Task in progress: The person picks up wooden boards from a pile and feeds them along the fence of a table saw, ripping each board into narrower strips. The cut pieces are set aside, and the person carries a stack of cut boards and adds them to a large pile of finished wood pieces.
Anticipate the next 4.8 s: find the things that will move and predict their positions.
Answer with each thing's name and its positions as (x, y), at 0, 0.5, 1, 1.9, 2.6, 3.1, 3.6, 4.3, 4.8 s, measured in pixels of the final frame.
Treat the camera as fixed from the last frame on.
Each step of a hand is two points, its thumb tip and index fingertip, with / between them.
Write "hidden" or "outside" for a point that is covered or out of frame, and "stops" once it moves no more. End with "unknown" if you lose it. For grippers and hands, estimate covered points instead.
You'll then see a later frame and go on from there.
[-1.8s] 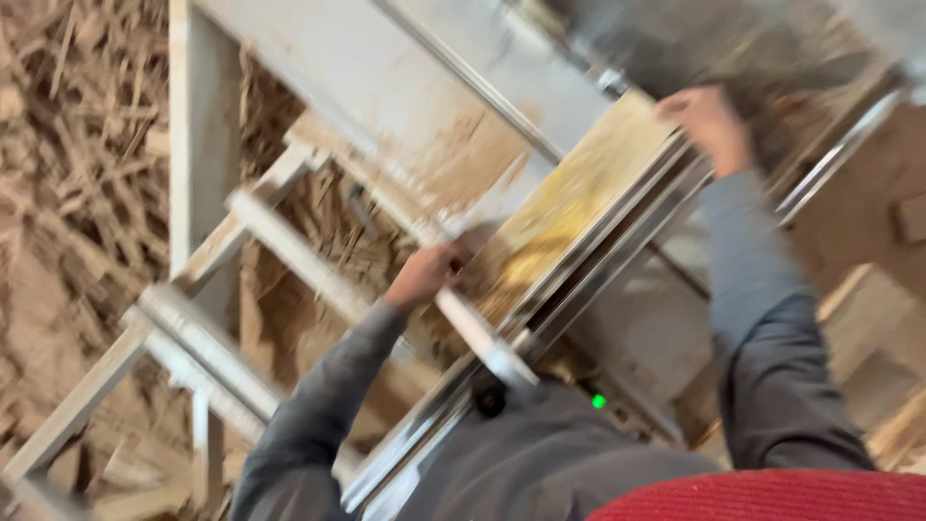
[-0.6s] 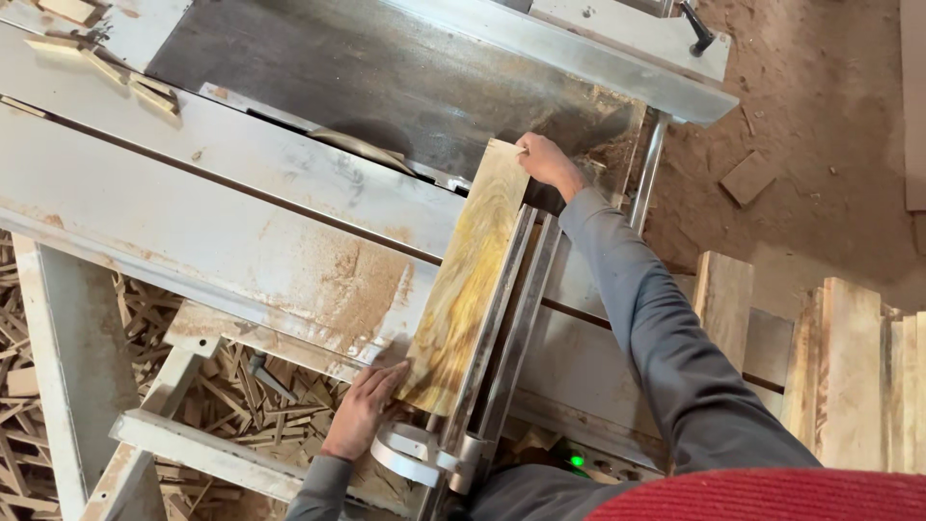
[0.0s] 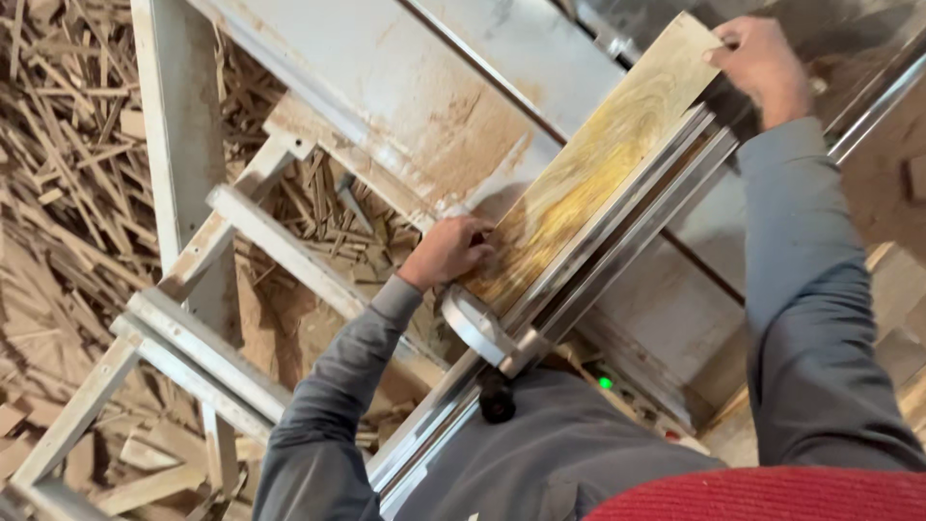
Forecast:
yellow-stained wooden board: (590, 171) (593, 187) (603, 175) (582, 175) (572, 177) (570, 180) (557, 181) (551, 187) (569, 195)
small wooden offcut: hidden hidden hidden hidden hidden hidden (679, 47) (675, 41) (644, 13)
sliding saw table with metal fence: (615, 239) (615, 239) (620, 233) (613, 234) (609, 238) (605, 238) (599, 239) (595, 241) (605, 244)
left hand: (489, 251)/(492, 228) (498, 263)/(486, 238) (509, 254)/(490, 242) (529, 216)/(510, 198) (534, 215)/(509, 196) (534, 213)/(510, 192) (534, 214)/(508, 195) (532, 214)/(511, 191) (539, 209)/(519, 194)

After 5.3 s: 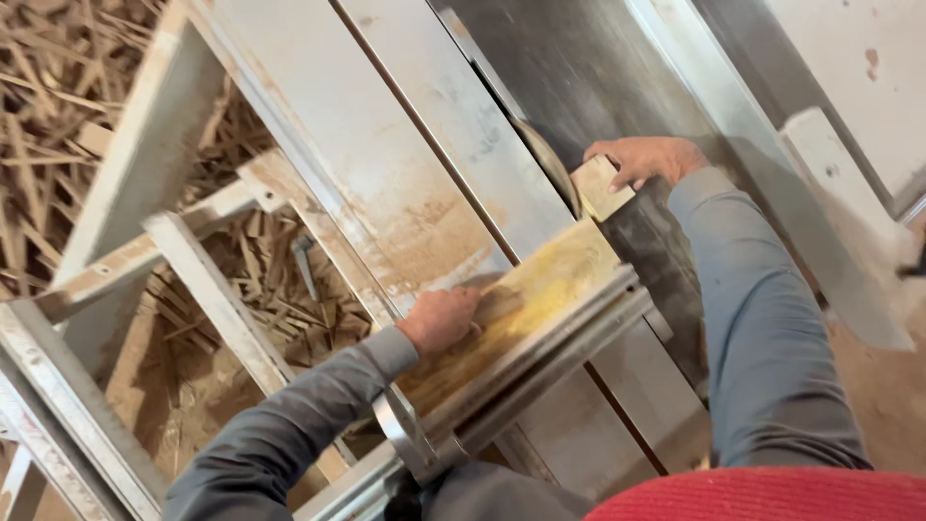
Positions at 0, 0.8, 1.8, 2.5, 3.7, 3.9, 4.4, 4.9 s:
yellow-stained wooden board: (509, 311) (482, 288) (482, 288) (480, 258) (670, 475) (669, 477) outside outside
small wooden offcut: (602, 187) (649, 252) hidden hidden hidden hidden hidden hidden
pair of brown wooden boards: hidden hidden outside outside outside outside outside (745, 418)
sliding saw table with metal fence: (538, 369) (543, 353) (488, 436) (537, 374) stops
left hand: (481, 324)/(467, 301) (416, 295)/(404, 261) (359, 473)/(356, 454) (425, 306)/(420, 294) outside/(592, 497) outside/(570, 486) outside (735, 491)/(734, 394)
right hand: (611, 194)/(584, 165) (641, 277)/(670, 227) (404, 484)/(407, 464) outside outside outside outside outside/(629, 464)

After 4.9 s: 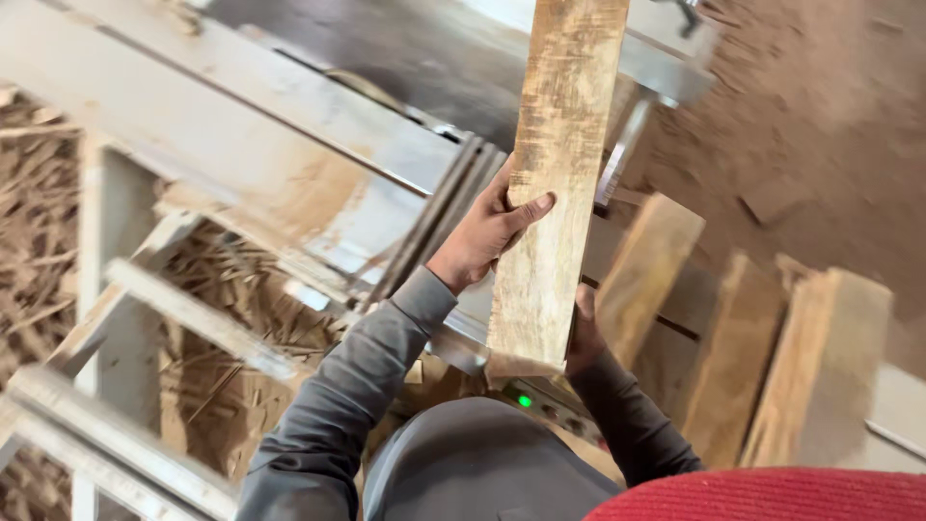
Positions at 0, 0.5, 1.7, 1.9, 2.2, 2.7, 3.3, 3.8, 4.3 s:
pair of brown wooden boards: (557, 166) (425, 169) (376, 239) (403, 245) (425, 229) (403, 228) (402, 222) (407, 230) (411, 230)
curved metal flip stop: hidden hidden (392, 339) (377, 339) (354, 335) (310, 305) (312, 315) stops
left hand: (546, 204)/(538, 152) (409, 174)/(406, 126) (364, 248)/(355, 217) (388, 242)/(381, 220) (417, 222)/(405, 206) (334, 282)/(343, 252) (363, 344)/(343, 291) (352, 351)/(335, 299) (356, 354)/(339, 301)
right hand: (588, 285)/(526, 267) (428, 277)/(441, 212) (445, 393)/(456, 392) (429, 398)/(445, 397) (409, 392)/(416, 385) (371, 348)/(375, 336) (378, 258)/(377, 234) (439, 157)/(451, 125) (446, 155)/(461, 123)

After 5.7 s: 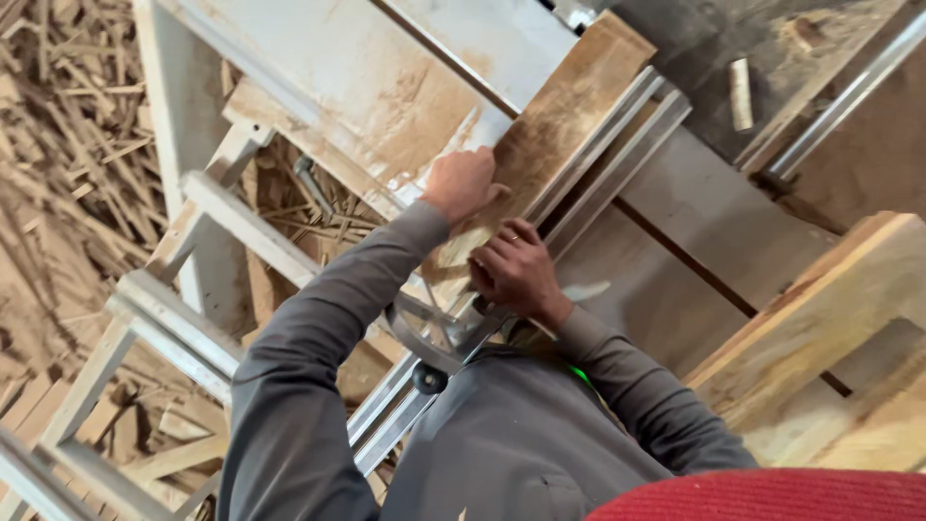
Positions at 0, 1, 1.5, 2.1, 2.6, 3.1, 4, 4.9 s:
pair of brown wooden boards: (538, 152) (528, 161) (525, 154) (527, 158) (515, 160) outside (539, 156) (554, 173)
sliding saw table with metal fence: (576, 188) (579, 194) (581, 197) (575, 197) (571, 203) (560, 225) stops
left hand: (508, 189)/(479, 167) (504, 182)/(473, 161) (505, 171)/(474, 148) (516, 171)/(491, 140) (522, 156)/(512, 144) (473, 86)/(493, 30) (492, 200)/(500, 154) (498, 233)/(481, 199)
right hand: (472, 259)/(479, 257) (471, 257)/(480, 259) (477, 251)/(484, 251) (483, 251)/(487, 248) (484, 245)/(487, 246) (545, 119)/(563, 57) (638, 35)/(655, 8) unknown

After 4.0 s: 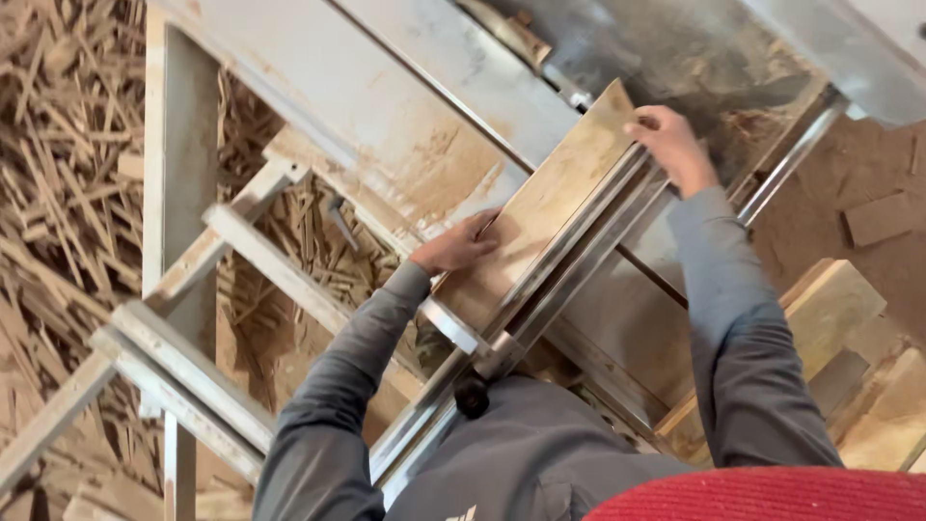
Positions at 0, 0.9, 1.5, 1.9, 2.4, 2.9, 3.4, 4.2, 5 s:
pair of brown wooden boards: (538, 210) (551, 224) (559, 212) (548, 214) (540, 211) (531, 212) (527, 216) (520, 214) (662, 267)
sliding saw table with metal fence: (579, 260) (579, 260) (585, 243) (576, 259) (590, 240) (596, 241) (589, 240) (574, 244) (614, 238)
left hand: (497, 246)/(503, 208) (501, 276)/(486, 246) (507, 269)/(496, 243) (506, 267)/(489, 234) (498, 272)/(478, 231) (490, 265)/(472, 227) (487, 254)/(470, 215) (481, 251)/(476, 219) (622, 283)/(623, 265)

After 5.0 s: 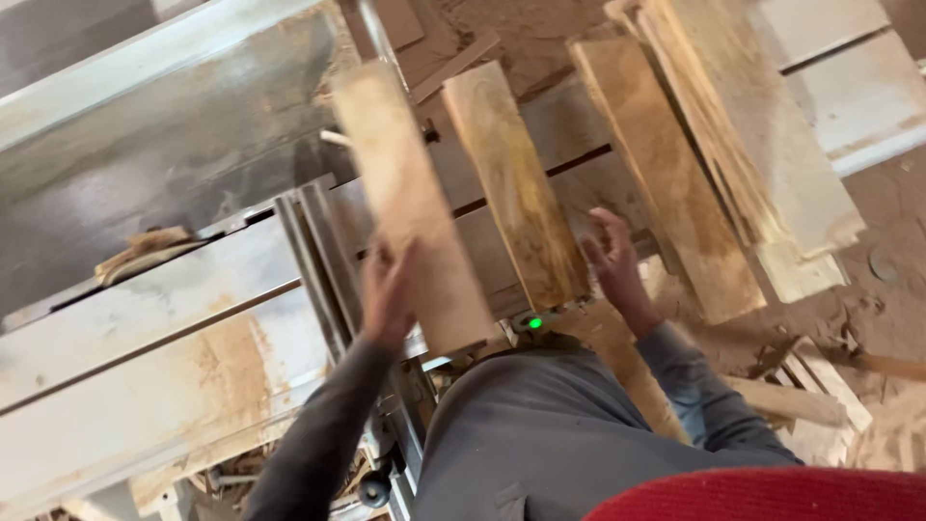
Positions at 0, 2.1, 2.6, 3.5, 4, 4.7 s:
yellow-stained wooden board: (517, 185) (542, 229) (539, 211) outside outside outside
pair of brown wooden boards: (412, 210) (530, 234) (523, 230) (876, 196) outside outside
pale wooden board: hidden (555, 219) (553, 194) hidden hidden hidden
left hand: (406, 254)/(400, 239) (426, 130)/(438, 104) (477, 235)/(484, 231) (824, 243)/(851, 227) outside outside
right hand: (581, 240)/(588, 214) (589, 345)/(652, 285) (593, 322)/(611, 247) (835, 432)/outside outside outside

